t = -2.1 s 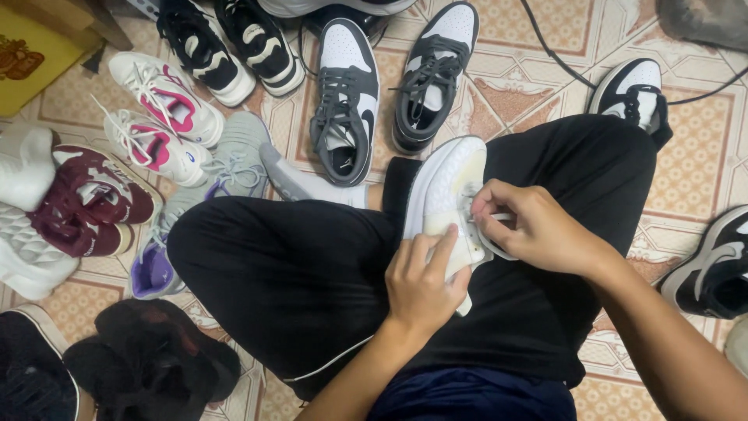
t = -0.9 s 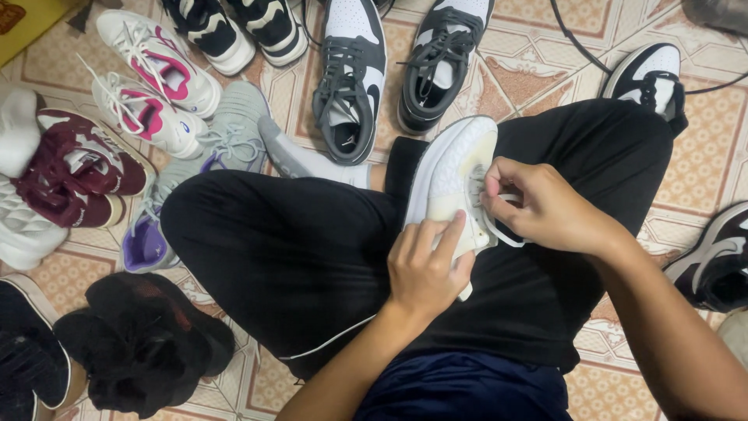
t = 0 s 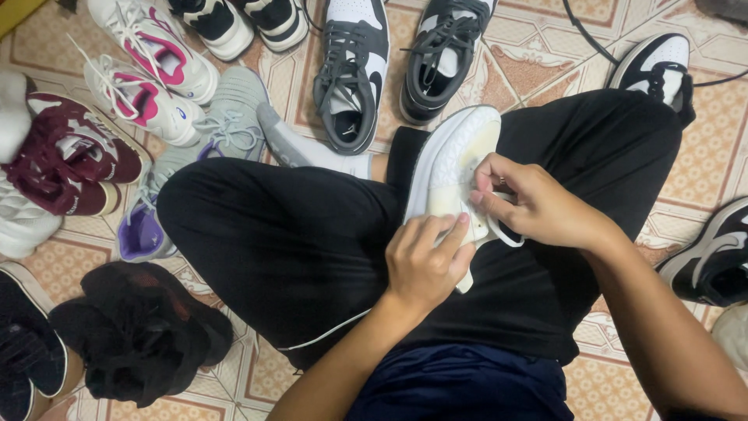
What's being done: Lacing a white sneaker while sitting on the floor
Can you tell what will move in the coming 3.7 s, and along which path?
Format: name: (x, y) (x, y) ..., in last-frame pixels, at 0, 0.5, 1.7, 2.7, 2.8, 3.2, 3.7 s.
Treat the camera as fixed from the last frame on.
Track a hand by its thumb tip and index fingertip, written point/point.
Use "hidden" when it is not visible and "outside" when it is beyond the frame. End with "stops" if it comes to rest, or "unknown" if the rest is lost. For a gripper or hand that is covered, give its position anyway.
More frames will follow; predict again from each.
white shoelace: (490, 218) (483, 222) (483, 198) (497, 124) (494, 122) (452, 179) (439, 177)
left hand: (467, 230)/(466, 220) (463, 235)/(464, 226) (457, 238)/(461, 229) (428, 199)/(426, 182) stops
right hand: (477, 198)/(480, 196) (474, 197)/(481, 198) (472, 205)/(487, 176) (523, 60)/(567, 62) (515, 73)/(555, 65) (452, 209)/(450, 208) (435, 198)/(440, 202)

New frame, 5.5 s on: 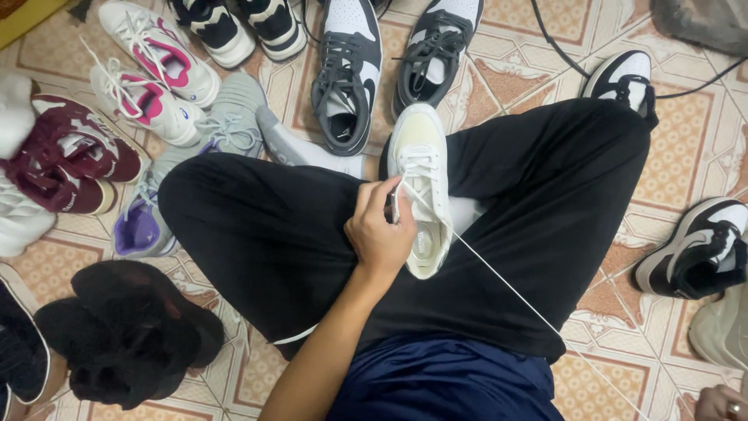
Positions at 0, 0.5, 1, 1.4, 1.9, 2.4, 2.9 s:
white sneaker with cream toe: (422, 189) (419, 191) (420, 189) (419, 184) (411, 178) (412, 180) (408, 173)
white shoelace: hidden hidden (461, 238) (412, 270) (366, 240) (340, 218) (339, 135)
left hand: (398, 190)/(399, 178) (399, 193)/(404, 175) (427, 197)/(436, 189) (409, 267)/(417, 268) (312, 339)/(313, 331) (191, 292)/(217, 278) (183, 46)/(232, 59)

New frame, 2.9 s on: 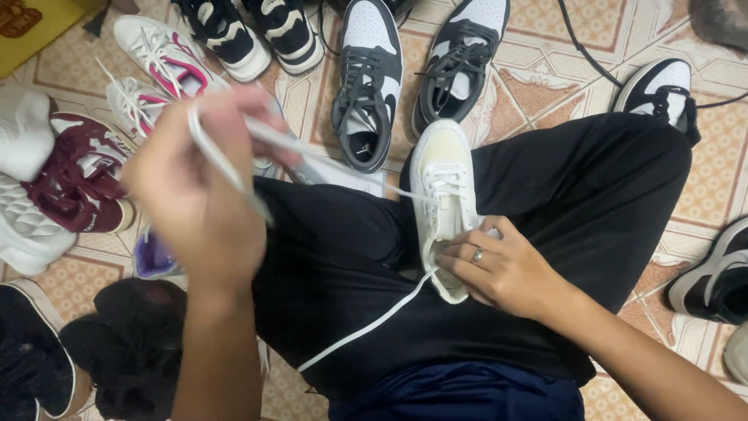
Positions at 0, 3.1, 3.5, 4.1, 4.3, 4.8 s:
white sneaker with cream toe: (445, 207) (470, 210) (466, 210) (458, 209) (455, 208) (448, 212)
white shoelace: (386, 188) hidden (492, 212) (459, 206) (454, 204) (450, 207)
left hand: (224, 108)/(270, 108) (480, 247)/(488, 249) (484, 243)/(490, 246) (480, 245)/(481, 253) (479, 247)/(478, 253) (471, 249)/(476, 251)

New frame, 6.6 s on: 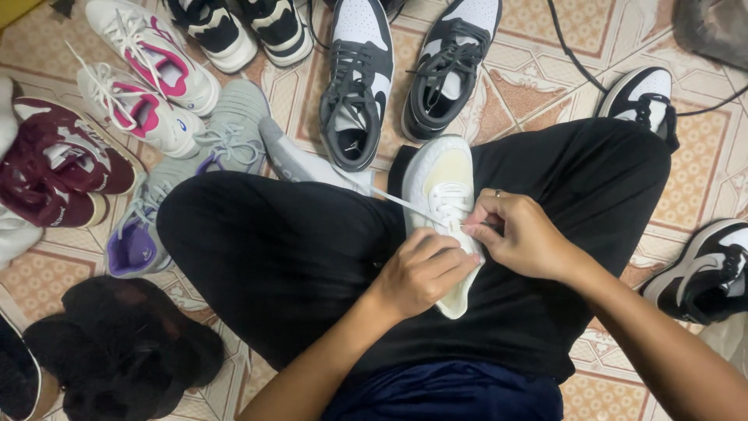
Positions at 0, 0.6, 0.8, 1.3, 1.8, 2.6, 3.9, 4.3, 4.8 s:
white sneaker with cream toe: (442, 218) (445, 222) (444, 221) (439, 221) (445, 220) (445, 221) (446, 221) (444, 226) (452, 231)
white shoelace: (449, 210) (451, 214) (450, 214) (442, 214) (450, 217) (449, 219) (442, 227) (444, 228) (454, 232)
left hand: (477, 256)/(474, 263) (477, 263)/(477, 267) (477, 263)/(477, 265) (473, 261)/(476, 265) (480, 259)/(480, 265) (479, 260)/(484, 262) (481, 265)/(478, 283) (485, 270)/(480, 286) (496, 276)/(482, 295)
right hand: (466, 230)/(469, 229) (480, 226)/(478, 228) (472, 228)/(475, 228) (460, 231)/(471, 221) (479, 229)/(481, 227) (472, 231)/(477, 231) (464, 239)/(471, 234) (470, 241)/(484, 245) (495, 251)/(497, 249)

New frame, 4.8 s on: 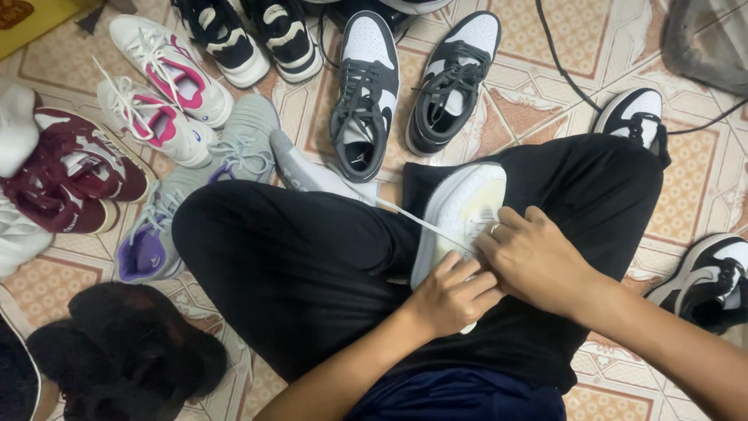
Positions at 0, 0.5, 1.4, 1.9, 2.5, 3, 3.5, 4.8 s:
white sneaker with cream toe: (457, 237) (459, 236) (468, 235) (475, 232) (455, 233) (451, 238) (456, 242) (608, 350)
white shoelace: (458, 241) (462, 239) (442, 281) (430, 264) (413, 242) (419, 245) (428, 250) outside
left hand: (500, 281)/(487, 300) (498, 278)/(489, 295) (493, 291)/(507, 283) (498, 277)/(510, 279) (463, 378)/(467, 373) (408, 264)/(412, 258) (417, 263)/(418, 258) (739, 292)/(683, 304)
right hand: (497, 259)/(500, 257) (488, 254)/(496, 252) (443, 251)/(460, 257) unknown

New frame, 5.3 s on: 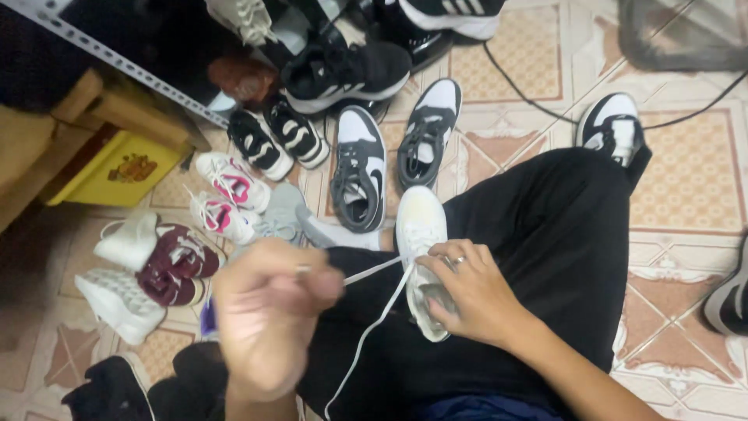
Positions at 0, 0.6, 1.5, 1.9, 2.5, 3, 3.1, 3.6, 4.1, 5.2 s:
white sneaker with cream toe: (425, 260) (417, 253) (408, 247) (409, 248) (407, 249) (409, 248) (408, 248) (410, 246) stops
white shoelace: (388, 265) (381, 241) (399, 255) (401, 255) (404, 254) (406, 257) (406, 255) (404, 259) (402, 259) (410, 238)
left hand: (296, 282)/(329, 282) (338, 220)/(346, 235) (398, 262)/(394, 277) (398, 262)/(396, 279) (403, 259)/(397, 275) (405, 260)/(409, 269) (406, 260)/(407, 270) (404, 263)/(397, 272) (408, 259)/(400, 271) (416, 259)/(412, 254)
right hand: (430, 300)/(422, 262) (438, 268)/(438, 274) (430, 270)/(430, 276) (430, 269)/(431, 276) (428, 271)/(429, 279) (432, 274)/(433, 280) (432, 273)/(432, 279) (432, 270)/(433, 279) (432, 263)/(432, 274) (423, 271)/(427, 280)

